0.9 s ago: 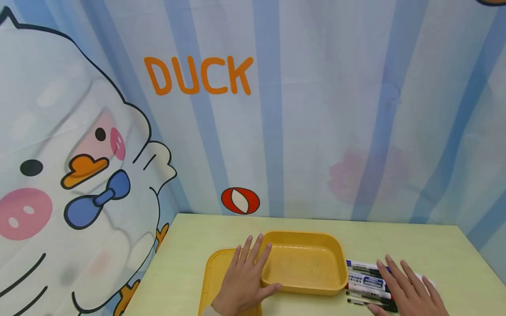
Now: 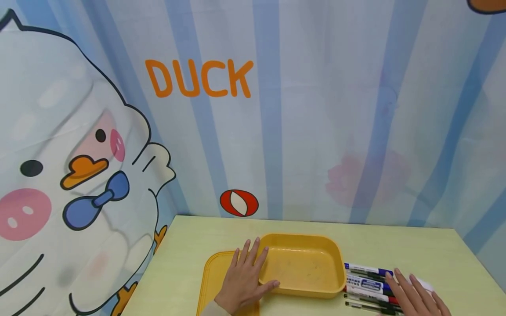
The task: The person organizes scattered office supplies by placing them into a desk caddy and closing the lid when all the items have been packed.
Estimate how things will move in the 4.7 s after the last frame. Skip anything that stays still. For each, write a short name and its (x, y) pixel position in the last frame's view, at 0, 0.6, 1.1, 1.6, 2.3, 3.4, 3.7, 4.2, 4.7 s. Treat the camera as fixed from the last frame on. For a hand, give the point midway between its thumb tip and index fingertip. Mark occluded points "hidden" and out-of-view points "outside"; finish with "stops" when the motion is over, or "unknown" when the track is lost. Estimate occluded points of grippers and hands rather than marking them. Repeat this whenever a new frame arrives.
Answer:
right hand: (367, 285) (372, 292) (378, 292) (387, 288) (400, 280) (412, 278) (413, 278) (410, 279) (409, 285)

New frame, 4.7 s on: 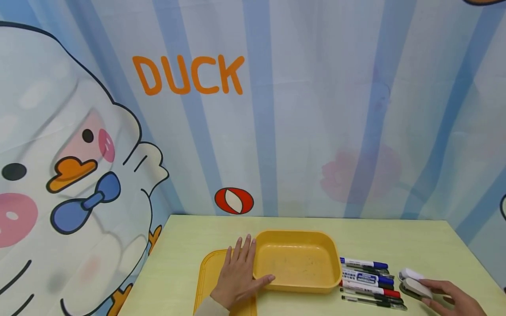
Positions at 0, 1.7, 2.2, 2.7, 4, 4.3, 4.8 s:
small beige stapler: (417, 289) (416, 290) hidden hidden (398, 273) (392, 267) (381, 262)

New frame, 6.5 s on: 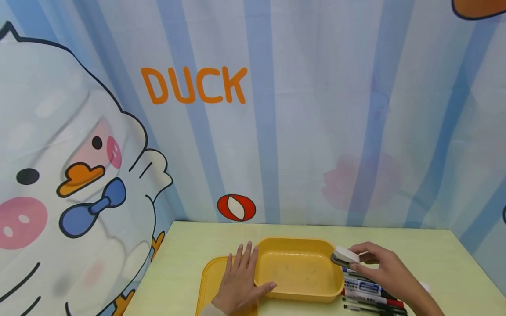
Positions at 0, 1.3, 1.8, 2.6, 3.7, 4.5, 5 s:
small beige stapler: (345, 257) (312, 253) (302, 252) (290, 252) (276, 254) (273, 258) (273, 259)
right hand: (340, 249) (310, 244) (301, 244) (288, 245) (276, 247) stops

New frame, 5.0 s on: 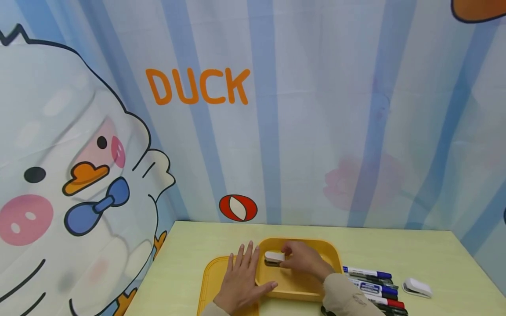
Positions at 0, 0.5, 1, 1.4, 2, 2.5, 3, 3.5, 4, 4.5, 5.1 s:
right hand: (278, 252) (282, 248) (287, 243) (296, 242) (311, 245) (326, 248) (344, 252) (364, 255) (382, 262) (393, 266) (403, 266)

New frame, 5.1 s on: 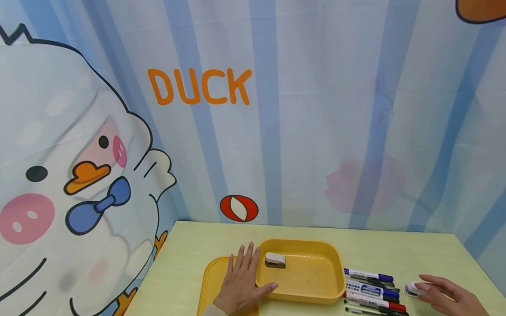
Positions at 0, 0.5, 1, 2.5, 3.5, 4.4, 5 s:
small white stapler: (418, 291) (418, 291) (418, 291) (417, 288) (413, 279) (395, 267) (381, 262)
right hand: (404, 269) (416, 269) (417, 270) (407, 283) (401, 270) (387, 258) (374, 252)

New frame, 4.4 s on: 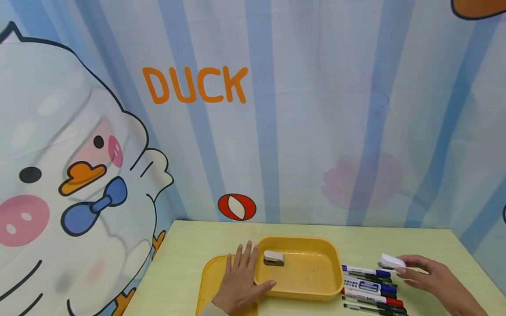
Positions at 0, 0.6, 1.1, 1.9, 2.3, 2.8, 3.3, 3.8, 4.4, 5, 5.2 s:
small white stapler: (392, 263) (378, 259) (364, 255) (336, 254) (324, 255) (310, 259) (297, 262) (285, 266) (275, 271) stops
right hand: (384, 255) (372, 249) (359, 246) (333, 245) (322, 246) (309, 249) (297, 251) (286, 257) (276, 262) stops

